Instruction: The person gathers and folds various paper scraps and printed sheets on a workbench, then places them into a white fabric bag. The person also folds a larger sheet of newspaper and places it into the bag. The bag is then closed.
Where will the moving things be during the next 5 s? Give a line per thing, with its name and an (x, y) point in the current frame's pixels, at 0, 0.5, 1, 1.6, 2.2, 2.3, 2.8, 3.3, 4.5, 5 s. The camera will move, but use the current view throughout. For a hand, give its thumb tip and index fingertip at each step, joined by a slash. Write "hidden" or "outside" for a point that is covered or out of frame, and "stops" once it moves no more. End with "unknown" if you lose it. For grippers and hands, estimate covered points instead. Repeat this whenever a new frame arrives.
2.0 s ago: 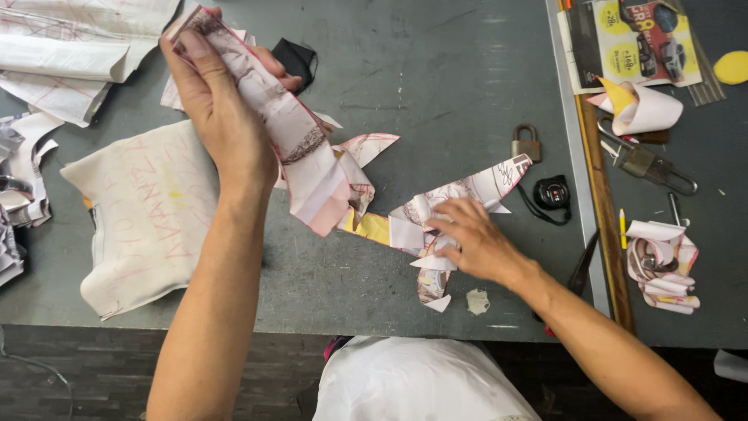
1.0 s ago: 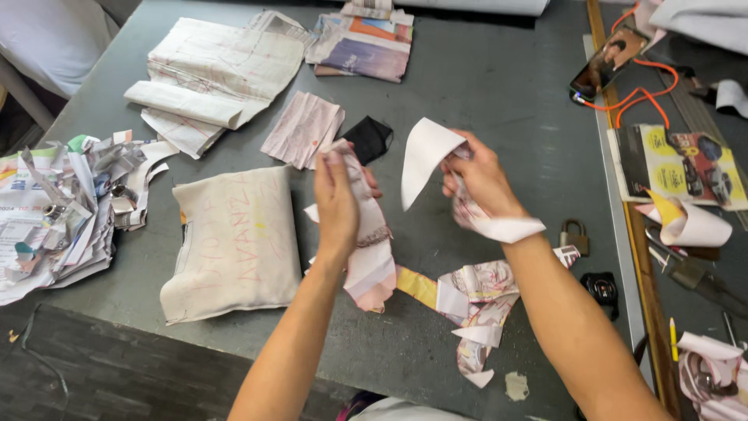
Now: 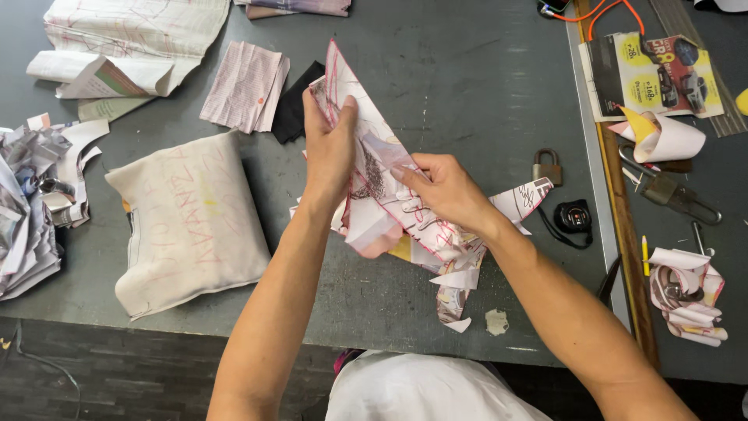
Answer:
bundle of newspaper pattern pieces: (365, 181) (378, 183) (338, 144) (315, 148) (372, 201) (380, 208) (392, 221) (390, 175) (262, 139) (267, 142)
pointed pattern piece with red writing: (392, 170) (412, 173) (370, 122) (335, 132) (385, 207) (390, 209) hidden hidden hidden hidden
wide tapered pattern piece: (505, 208) (505, 208) (505, 208) (479, 214) (476, 217) (470, 258) (414, 225) (402, 158) (276, 134) (284, 140)
curved printed paper strip: (455, 292) (455, 292) (455, 292) (455, 292) (455, 292) (455, 292) (455, 292) (455, 292) (455, 292) (448, 275)
left hand: (351, 100)/(339, 83) (365, 97)/(350, 71) (295, 65)/(283, 46) (272, 80)/(258, 54) (367, 135)/(364, 106) (385, 142)/(383, 114) (418, 156)/(408, 122) (361, 113)/(355, 93) (220, 101)/(162, 83) (238, 107)/(191, 85)
right hand: (393, 174)/(385, 173) (409, 178)/(403, 156) (447, 194)/(438, 189) (446, 228)/(460, 208) (469, 188)/(455, 180) (457, 200)/(444, 193) (401, 141)/(400, 125) (409, 178)/(416, 120) (477, 283)/(463, 241) (477, 255)/(472, 240)

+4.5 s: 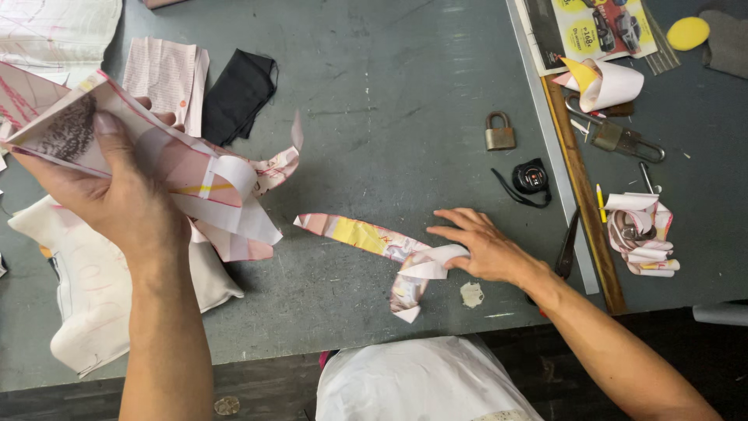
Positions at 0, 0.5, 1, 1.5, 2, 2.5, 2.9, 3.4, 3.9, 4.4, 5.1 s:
bundle of newspaper pattern pieces: (175, 158) (180, 163) (201, 171) (216, 202) (222, 211) (308, 221) (340, 215) (330, 212) (280, 161) (380, 209) (421, 180)
wide tapered pattern piece: (181, 158) (188, 169) (199, 180) (207, 215) (205, 221) hidden hidden hidden hidden hidden hidden
yellow and pink paper strip: (365, 236) (365, 236) (365, 236) (333, 240) (333, 247) (427, 167) (363, 234) (316, 202) (231, 253) (288, 222) (522, 118)
curved printed paper strip: (418, 272) (415, 270) (393, 237) (356, 246) (363, 256) (425, 190) hidden hidden hidden hidden hidden
left hand: (104, 122)/(17, 108) (129, 127)/(56, 107) (157, 128)/(101, 110) (168, 161)/(121, 143) (181, 171)/(139, 153) (279, 172)/(261, 144) (322, 169)/(308, 140) (305, 162)/(287, 132) (318, 146)/(308, 95) (395, 159)/(377, 116) (404, 142)/(373, 113)
right hand: (446, 269)/(427, 228) (442, 241)/(435, 226) (430, 236)/(430, 223) (366, 247)/(366, 215) (367, 246)/(371, 229) (445, 130)/(438, 116) (397, 180)/(385, 130) (403, 161)/(385, 133) (401, 182)/(393, 168) (395, 141)/(406, 97) (526, 79)/(531, 60)

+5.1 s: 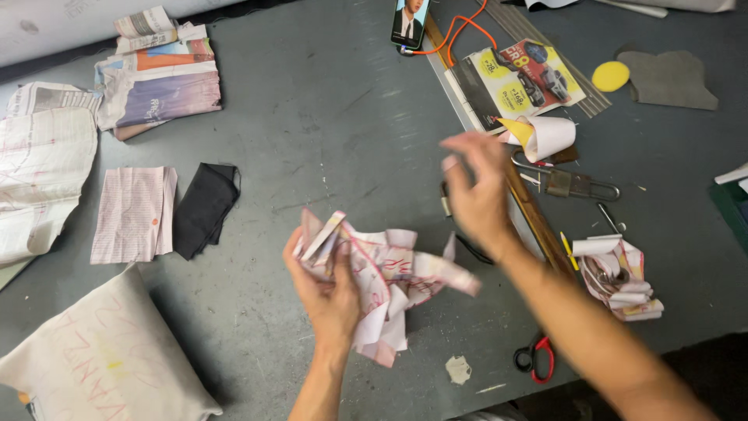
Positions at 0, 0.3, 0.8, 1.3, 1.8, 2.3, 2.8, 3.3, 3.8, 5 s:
bundle of newspaper pattern pieces: (367, 278) (366, 275) (393, 275) (373, 297) (350, 325) (314, 331) (317, 329) (325, 319) (391, 355) (410, 356)
yellow and pink paper strip: (380, 267) (381, 266) (406, 267) hidden hidden hidden hidden hidden hidden hidden
curled white and yellow pattern piece: (541, 136) (542, 133) (506, 160) (422, 253) (355, 306) (340, 318) (323, 284) (436, 211) (416, 367) (421, 366)
left hand: (345, 246)/(313, 224) (338, 247)/(302, 231) (369, 240)/(336, 218) (357, 254)/(319, 232) (312, 292)/(288, 256) (273, 290)/(236, 269) (278, 288)/(234, 274) (293, 288)/(246, 269) (370, 306)/(331, 261) (380, 330)/(334, 266)
right hand: (452, 168)/(452, 152) (555, 121)/(560, 112) (516, 152)/(536, 96) (456, 295)/(412, 216) (360, 351)/(319, 263) (396, 331)/(352, 328) (377, 295)/(370, 272) (485, 188)/(503, 167) (386, 308)/(357, 271) (400, 319)/(367, 272)

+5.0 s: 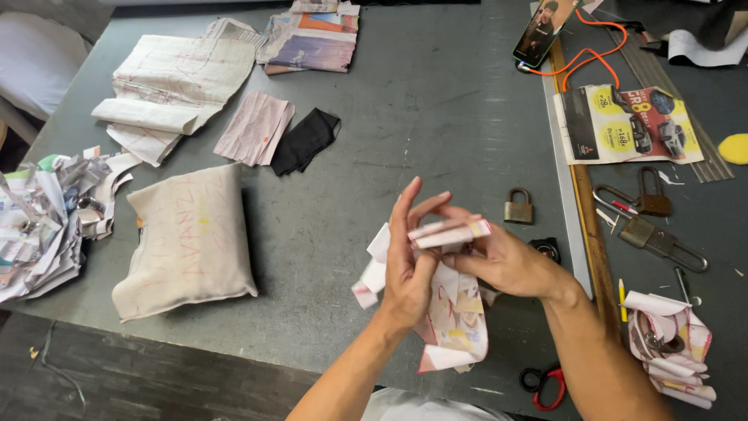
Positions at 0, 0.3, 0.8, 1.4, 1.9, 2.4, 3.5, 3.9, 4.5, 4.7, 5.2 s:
bundle of newspaper pattern pieces: (446, 287) (464, 246) (432, 234) (450, 192) (498, 189) (532, 174) (393, 210) (398, 200) (362, 229) (358, 240) (342, 234)
curled white and yellow pattern piece: (453, 298) (469, 263) hidden hidden hidden hidden hidden hidden hidden hidden hidden
folded pink newspaper sheet: (254, 129) (254, 129) (254, 129) (291, 123) (324, 131) (391, 227) (391, 227) (386, 232) (366, 250) (352, 247) (368, 260)
left hand: (431, 249)/(413, 182) (477, 249)/(428, 182) (436, 242)/(431, 220) (307, 139)/(283, 117) (304, 138)/(302, 134) (309, 260)/(337, 266) (357, 259)/(340, 250) (361, 254)/(343, 253) (347, 311)/(341, 299) (337, 322)/(353, 292) (363, 289)/(355, 257)
right hand: (448, 260)/(433, 214) (473, 228)/(459, 212) (439, 214)/(433, 196) (463, 191)/(467, 174) (520, 181)/(528, 162) (560, 153)/(578, 131) (378, 254)/(384, 238) (386, 227)/(393, 204) (354, 287)/(352, 262) (374, 289)/(363, 269) (367, 278)/(359, 259)

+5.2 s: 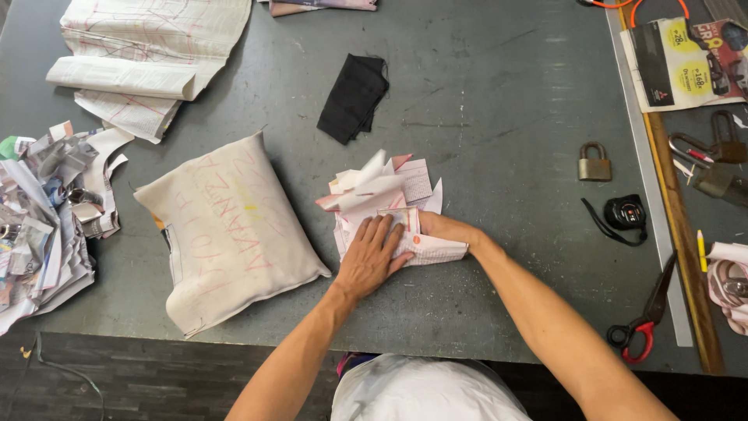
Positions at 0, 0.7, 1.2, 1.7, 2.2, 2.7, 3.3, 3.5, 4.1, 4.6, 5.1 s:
bundle of newspaper pattern pieces: (376, 199) (372, 198) (360, 194) (366, 190) (367, 199) (360, 198) (363, 203) (365, 204) (361, 205) (363, 204) (353, 186)
folded pink newspaper sheet: (403, 222) (396, 219) (392, 208) (387, 210) (387, 209) (384, 206) (387, 210) (389, 211) (388, 211) (388, 213) (378, 211)
black fabric piece: (353, 98) (353, 98) (353, 98) (353, 98) (353, 98) (353, 98) (356, 106) (360, 127) (358, 167) (411, 138) (364, 210)
left hand: (410, 256)/(397, 223) (409, 262)/(396, 233) (394, 221)/(393, 213) (355, 220)/(332, 196) (391, 236)/(386, 223) (384, 240)/(385, 222) (390, 253)/(384, 238) (392, 256)/(388, 239) stops
right hand: (408, 242)/(393, 222) (424, 211)/(426, 192) (402, 267)/(393, 234) (403, 259)/(389, 241) (408, 258)/(396, 238) (392, 200)/(391, 194) (363, 108)/(355, 97) (399, 123)/(383, 122) (390, 188)/(380, 173) (421, 117)/(415, 107) (394, 228)/(385, 222)

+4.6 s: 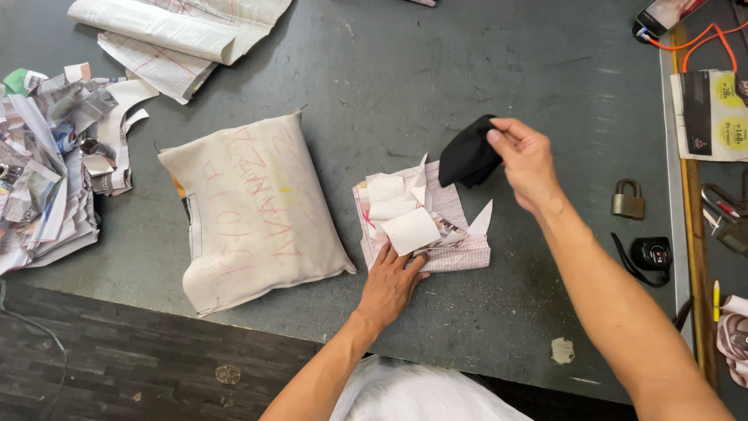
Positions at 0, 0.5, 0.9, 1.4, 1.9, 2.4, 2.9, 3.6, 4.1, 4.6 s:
bundle of newspaper pattern pieces: (403, 213) (395, 192) (396, 189) (396, 190) (394, 184) (395, 180) (402, 182) (401, 193) (398, 189) (400, 187)
folded pink newspaper sheet: (424, 225) (413, 220) (413, 220) (420, 220) (414, 213) (413, 209) (421, 213) (427, 213) stops
black fabric piece: (470, 153) (405, 219) (406, 219) (406, 224) (410, 220) (415, 221) (416, 218) (423, 218) (425, 220) (418, 220)
left hand: (429, 274)/(424, 257) (428, 275)/(426, 255) (430, 273)/(426, 253) (426, 273)/(427, 253) (421, 272)/(425, 253) (422, 274)/(426, 262) (435, 267)/(431, 251) (429, 248)/(429, 237) (432, 261)/(434, 247) (428, 253)/(430, 239)
right hand: (488, 134)/(482, 122) (437, 245)/(426, 236) (431, 252)/(428, 242) (434, 220)/(431, 196) (452, 253)/(448, 246) (458, 263)/(451, 256) (461, 229)/(459, 208) (488, 213)/(491, 200) (473, 212)/(471, 203) (469, 212)/(463, 213)

